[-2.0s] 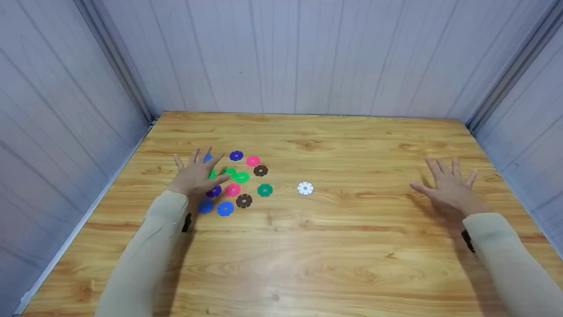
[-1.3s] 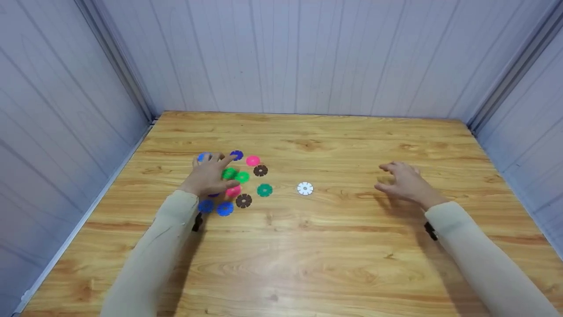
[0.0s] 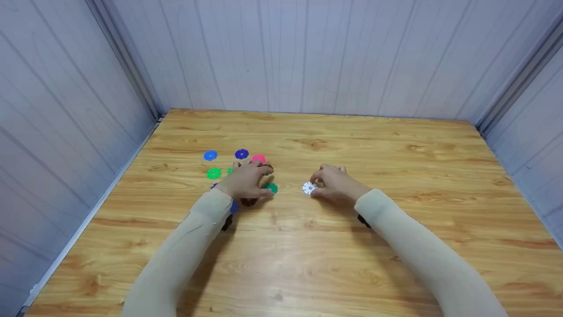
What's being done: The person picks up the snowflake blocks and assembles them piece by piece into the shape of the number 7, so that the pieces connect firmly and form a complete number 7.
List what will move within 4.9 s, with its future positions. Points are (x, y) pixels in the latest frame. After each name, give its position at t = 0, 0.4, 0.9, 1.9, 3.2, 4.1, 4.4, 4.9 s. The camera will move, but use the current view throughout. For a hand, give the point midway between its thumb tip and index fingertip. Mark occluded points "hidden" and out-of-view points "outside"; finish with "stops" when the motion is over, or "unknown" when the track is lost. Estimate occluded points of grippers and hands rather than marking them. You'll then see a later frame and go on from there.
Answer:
white snowflake block: (310, 188) (311, 187) (321, 185) (333, 180) (326, 187) (326, 187) (330, 185) (340, 183)
dark green snowflake block: (271, 189) (271, 189) (271, 189) (285, 176) (313, 186) (319, 187) (322, 186) (329, 184)
left hand: (271, 182) (269, 188) (267, 188) (285, 178) (308, 187) (309, 187) (313, 185) (305, 181)
right hand: (307, 187) (308, 187) (319, 180) (334, 176) (326, 182) (325, 182) (329, 180) (337, 179)

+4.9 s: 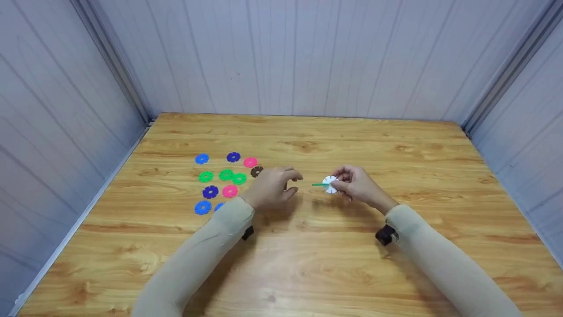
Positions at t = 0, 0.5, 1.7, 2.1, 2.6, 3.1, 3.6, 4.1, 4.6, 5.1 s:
dark green snowflake block: (320, 185) (323, 186) (321, 188) (321, 188) (323, 189) (322, 190) (322, 192) (322, 191) (322, 193) (328, 200)
brown snowflake block: (241, 202) (241, 202) (252, 194) (276, 191) (298, 188) (307, 191) (309, 193) (309, 192) (310, 194) (318, 206)
left hand: (297, 182) (258, 186) (255, 195) (272, 190) (294, 185) (303, 190) (303, 193) (304, 191) (306, 193) (311, 199)

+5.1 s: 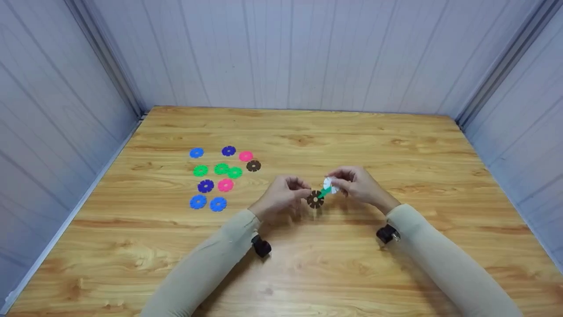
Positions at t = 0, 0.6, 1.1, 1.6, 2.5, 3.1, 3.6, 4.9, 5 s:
white snowflake block: (331, 185) (320, 170) (320, 168) (322, 168) (321, 169) (322, 167) (323, 161) stops
dark green snowflake block: (325, 193) (316, 182) (318, 180) (321, 180) (320, 179) (321, 179) (320, 172) (313, 172) (313, 172)
brown snowflake block: (315, 199) (313, 192) (315, 190) (318, 190) (317, 190) (318, 189) (315, 182) (308, 181) (308, 181)
pink snowflake block: (225, 185) (225, 185) (225, 185) (225, 185) (225, 185) (245, 184) (282, 189) (302, 190) (302, 190)
left hand: (308, 192) (306, 187) (306, 186) (279, 184) (223, 184) (240, 183) (278, 190) (297, 194) (297, 194)
right hand: (326, 179) (325, 172) (315, 188) (318, 189) (319, 189) (318, 188) (316, 182) (308, 185) (307, 184)

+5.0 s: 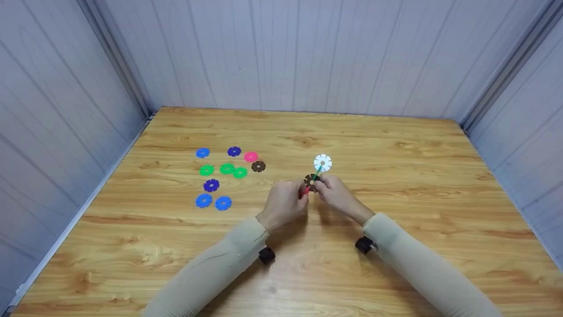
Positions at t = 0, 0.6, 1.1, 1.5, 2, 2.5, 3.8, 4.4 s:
dark green snowflake block: (318, 173) (320, 172) (326, 173) (321, 169) (321, 170) (325, 171) (327, 172) (329, 172)
brown snowflake block: (312, 182) (314, 182) (318, 182) (315, 179) (316, 180) (321, 181) stops
pink snowflake block: (306, 190) (308, 188) (313, 190) (310, 189) (313, 191) (318, 192) (321, 192) (322, 191)
blue snowflake block: (223, 203) (223, 203) (223, 203) (223, 203) (223, 203) (223, 203) (227, 202) (246, 200)
left hand: (301, 194) (304, 192) (303, 197) (304, 198) (304, 199) (278, 196) (225, 202) (244, 196)
right hand: (311, 185) (311, 183) (316, 183) (314, 181) (314, 181) (319, 182) stops

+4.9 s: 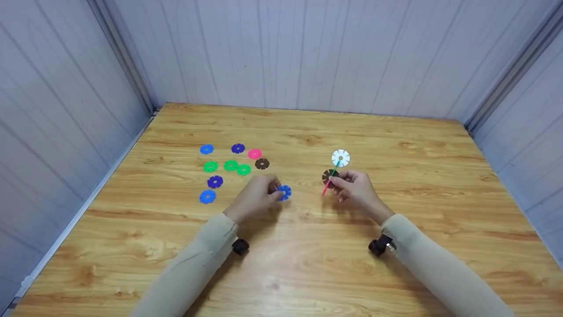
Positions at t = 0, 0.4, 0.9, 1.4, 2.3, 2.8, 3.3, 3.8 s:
white snowflake block: (340, 158) (347, 157) (348, 158) (346, 160) (347, 158) (349, 154) (337, 149) (334, 146)
dark green snowflake block: (335, 169) (340, 166) (341, 167) (339, 168) (340, 167) (343, 162) (332, 161) (332, 157)
blue snowflake block: (283, 193) (302, 197) (312, 195) (313, 194) (318, 192) stops
left hand: (280, 192) (297, 194) (308, 192) (309, 191) (314, 189) (317, 187) (314, 186) (309, 188)
right hand: (330, 178) (331, 175) (332, 175) (327, 177) (328, 176) (332, 174) (324, 184) (321, 189)

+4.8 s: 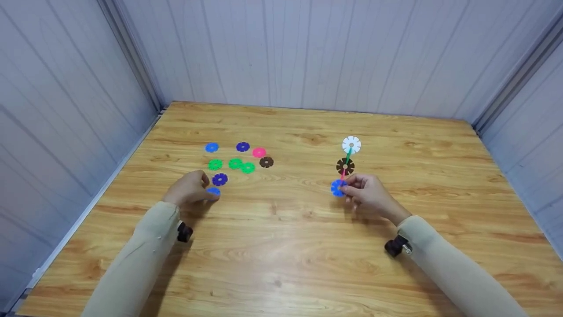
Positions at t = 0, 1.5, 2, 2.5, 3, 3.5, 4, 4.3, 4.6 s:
white snowflake block: (351, 144) (339, 150) (333, 152) stops
dark green snowflake block: (348, 156) (338, 161) (333, 163) stops
brown snowflake block: (345, 166) (337, 171) (333, 173) stops
pink snowflake block: (342, 177) (337, 181) (333, 184) stops
blue snowflake block: (339, 188) (336, 193) (333, 196) (330, 197) (329, 195) (332, 194) stops
blue snowflake block: (213, 193) (308, 190) (317, 194) (320, 196) stops
left hand: (211, 189) (304, 190) (312, 193) (310, 196) (314, 194) (314, 194) (257, 174) (225, 173) (215, 175)
right hand: (338, 187) (333, 191) stops

